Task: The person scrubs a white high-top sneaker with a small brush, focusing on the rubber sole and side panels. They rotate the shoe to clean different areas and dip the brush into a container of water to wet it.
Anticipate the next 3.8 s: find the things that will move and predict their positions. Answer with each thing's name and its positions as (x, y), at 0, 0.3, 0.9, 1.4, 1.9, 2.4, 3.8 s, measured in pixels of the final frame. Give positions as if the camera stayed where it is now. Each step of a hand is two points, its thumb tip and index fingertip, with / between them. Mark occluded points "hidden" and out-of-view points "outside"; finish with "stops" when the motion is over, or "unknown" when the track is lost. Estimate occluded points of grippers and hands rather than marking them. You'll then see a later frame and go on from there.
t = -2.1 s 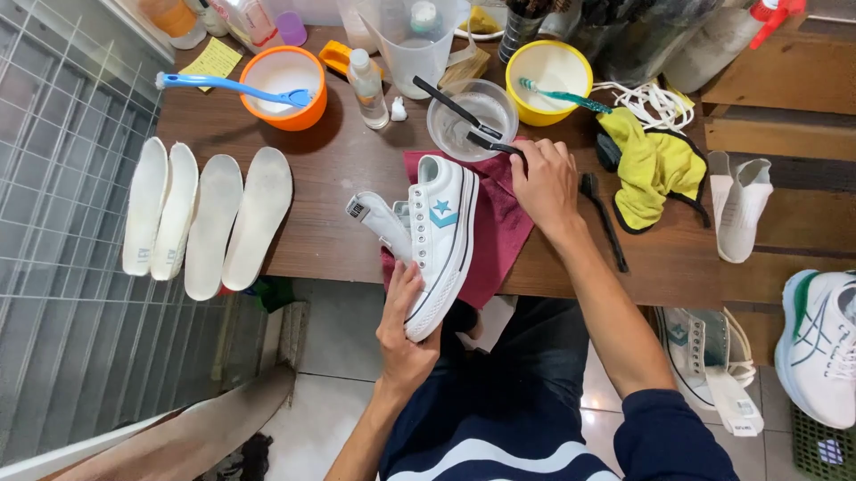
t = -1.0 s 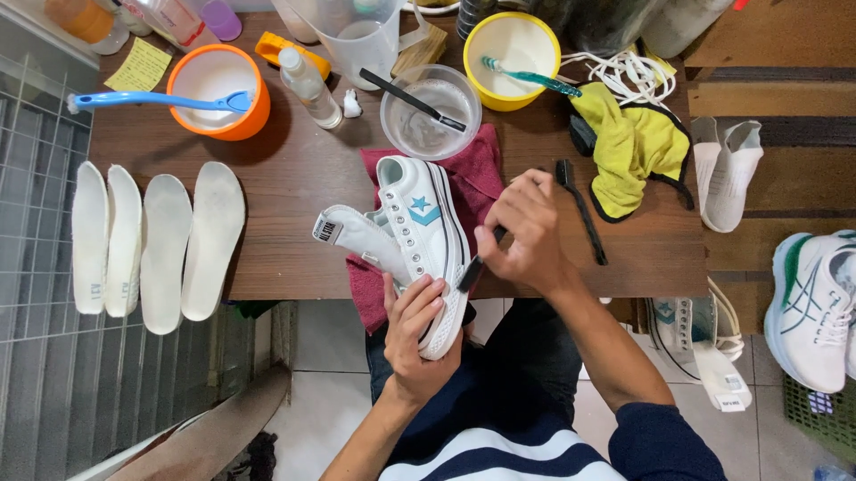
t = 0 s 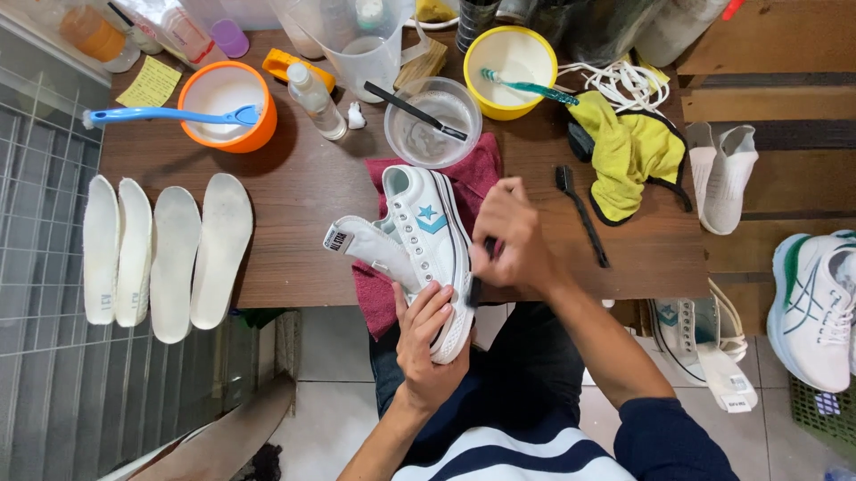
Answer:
small black scrubbing brush: (488, 249) (485, 243) (483, 235) (475, 277) (489, 255) (497, 232) (488, 269)
left hand: (470, 319)/(451, 312) (466, 320)/(447, 313) (457, 322)/(439, 316) (460, 328)/(439, 319) (456, 323)/(435, 315) (455, 319)/(428, 311) (460, 315)/(441, 302)
right hand: (479, 242)/(488, 251) (473, 238)/(481, 246) (471, 227)/(478, 242) (459, 268)/(477, 278) (476, 244)/(486, 260) (481, 219)/(492, 236) (475, 257)/(489, 267)

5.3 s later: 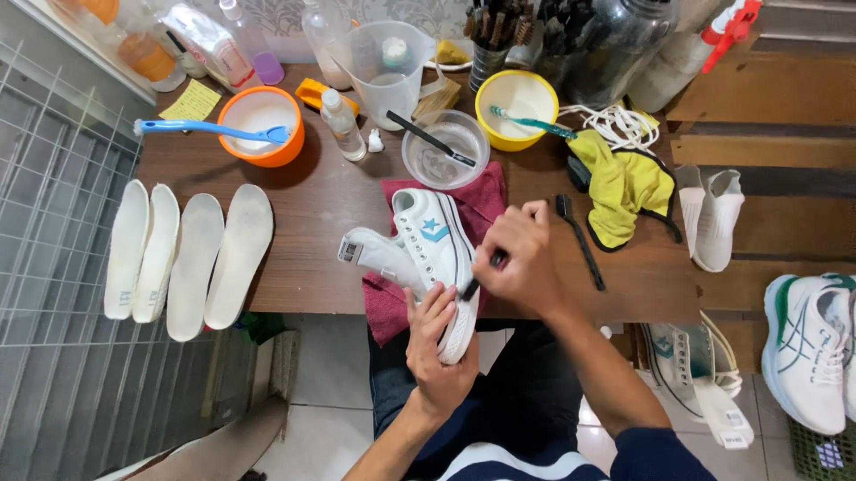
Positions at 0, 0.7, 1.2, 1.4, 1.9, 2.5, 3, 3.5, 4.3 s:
white sneaker with blue star logo: (436, 265) (418, 281) (424, 279) (426, 278) (431, 272) (431, 271) (434, 272) (431, 268) (418, 273)
small black scrubbing brush: (498, 257) (487, 248) (479, 272) (485, 261) (496, 253) (501, 261) (491, 301) (507, 253) (472, 286)
left hand: (470, 322)/(456, 309) (446, 338)/(425, 328) (461, 336)/(440, 325) (462, 336)/(442, 325) (471, 319)/(450, 306) (475, 313)/(455, 299) (478, 306)/(456, 292) (473, 305)/(450, 292) (453, 313)/(425, 304)
right hand: (482, 246)/(495, 261) (466, 236)/(480, 254) (461, 263)/(476, 276) (469, 253)/(480, 269) (472, 244)/(492, 257) (474, 249)/(494, 263) (467, 290)/(487, 303) (481, 242)/(501, 256) (451, 276)/(472, 287)

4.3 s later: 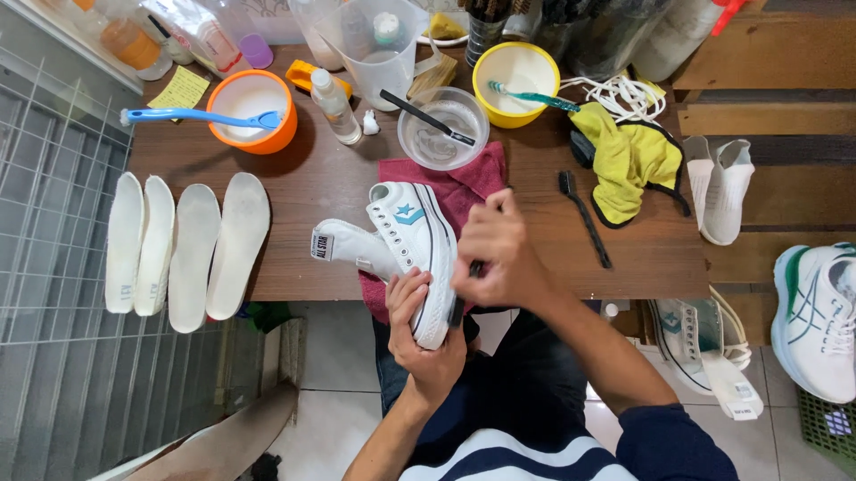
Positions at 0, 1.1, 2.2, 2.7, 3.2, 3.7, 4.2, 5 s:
small black scrubbing brush: (475, 269) (484, 206) (470, 282) (488, 243) (480, 250) (479, 271) (497, 218) (512, 226)
left hand: (456, 296)/(427, 288) (443, 304)/(406, 299) (446, 301)/(421, 288) (456, 291)/(424, 275) (453, 292)/(427, 277) (466, 292)/(436, 275) (462, 286)/(430, 272) (483, 279)/(446, 270)
right hand: (453, 259)/(474, 269) (465, 194)/(477, 212) (455, 267)/(470, 282) (463, 229)/(485, 245) (457, 241)/(479, 252) (456, 258)/(480, 270) (474, 210)/(493, 225) (487, 215)/(508, 236)

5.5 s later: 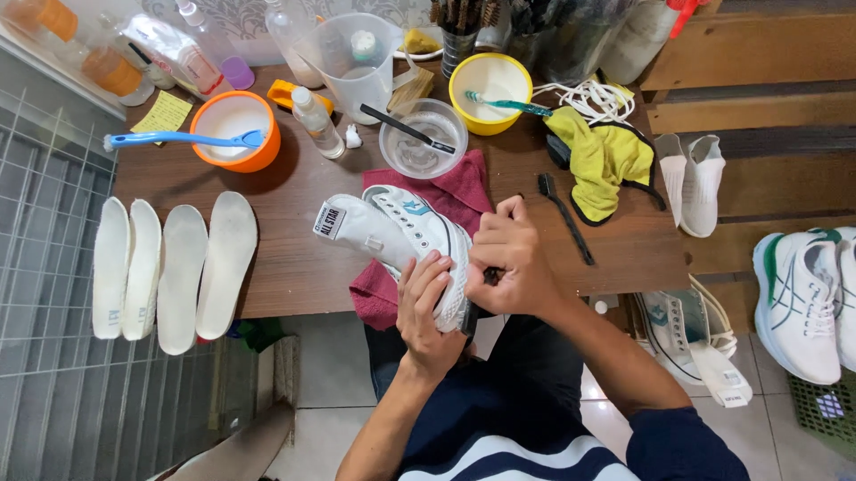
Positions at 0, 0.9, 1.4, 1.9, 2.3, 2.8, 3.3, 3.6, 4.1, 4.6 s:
white sneaker with blue star logo: (419, 249) (425, 247) (423, 244) (410, 246) (387, 285) (357, 274) (357, 255) (378, 250) (402, 263) (399, 273)
small black scrubbing brush: (491, 277) (496, 275) (518, 231) (506, 223) (503, 149) (463, 152) (465, 159) (490, 160) (506, 253) (507, 250)
left hand: (468, 284)/(447, 274) (482, 300)/(465, 272) (473, 281)/(466, 268) (466, 279)/(441, 271) (436, 321)/(399, 317) (412, 293)/(374, 283) (412, 266)/(371, 253) (434, 259)/(407, 246) (470, 277)/(448, 253) (471, 276)/(450, 259)
right hand: (463, 261)/(487, 280) (470, 264)/(493, 276) (496, 217)/(516, 233) (486, 208)/(505, 226) (469, 137)/(496, 158) (453, 160)/(442, 153) (456, 161)/(453, 149) (471, 160)/(466, 150) (486, 235)/(504, 260) (487, 233)/(509, 251)

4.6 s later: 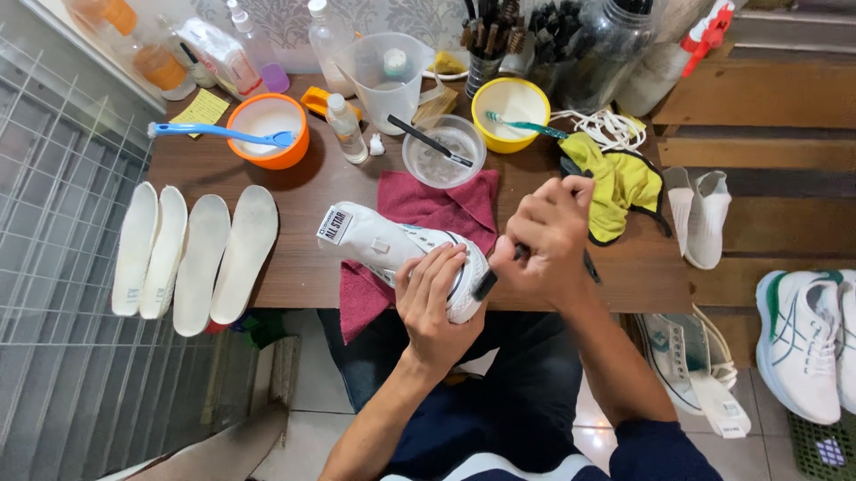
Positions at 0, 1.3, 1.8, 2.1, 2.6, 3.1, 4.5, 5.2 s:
white sneaker with blue star logo: (417, 265) (430, 244) (427, 243) (424, 241) (419, 239) (414, 238) stops
small black scrubbing brush: (520, 251) (516, 220) (509, 211) (507, 213) (511, 210) (509, 229) (502, 203) (511, 234)
left hand: (484, 274)/(466, 255) (489, 257)/(475, 240) (480, 259)/(467, 243) (477, 259)/(466, 242) (477, 256)/(460, 237) (457, 263)/(455, 238) (473, 250)/(456, 235) (462, 247)/(455, 227)
right hand: (502, 233)/(522, 252) (494, 207)/(511, 220) (491, 194)/(508, 211) (488, 198)/(506, 213) (496, 195)/(510, 210) (498, 211)/(509, 220) (485, 187)/(500, 208) (486, 226)/(506, 240)

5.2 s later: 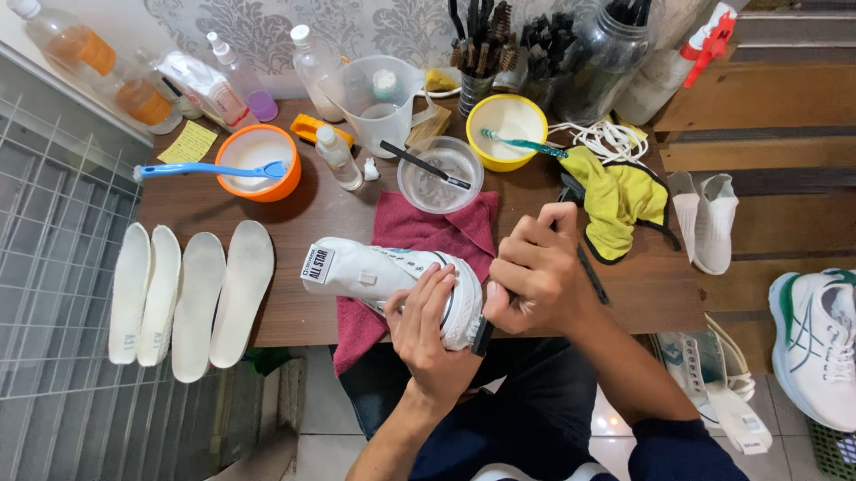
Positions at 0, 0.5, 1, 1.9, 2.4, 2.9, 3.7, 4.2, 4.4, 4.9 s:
white sneaker with blue star logo: (411, 285) (414, 286) (415, 284) (434, 305) stops
small black scrubbing brush: (515, 283) (534, 281) (536, 268) (562, 271) (554, 269) (559, 263) (557, 270) (552, 261) (548, 255) (548, 240)
left hand: (464, 296)/(456, 278) (471, 299)/(459, 275) (475, 305)/(453, 274) (505, 306)/(476, 282) (482, 300)/(478, 265) (494, 296)/(480, 264) (486, 295)/(478, 266) (494, 294)/(483, 267) (502, 292)/(483, 266) (504, 294)/(483, 272)
right hand: (488, 276)/(511, 288) (501, 279)/(521, 290) (519, 251)/(532, 269) (544, 256)/(559, 274) (532, 251)/(553, 267) (539, 245)/(559, 258) (535, 253)/(554, 268) (531, 244)/(551, 257) (525, 239)/(547, 250) (525, 225)/(546, 235)

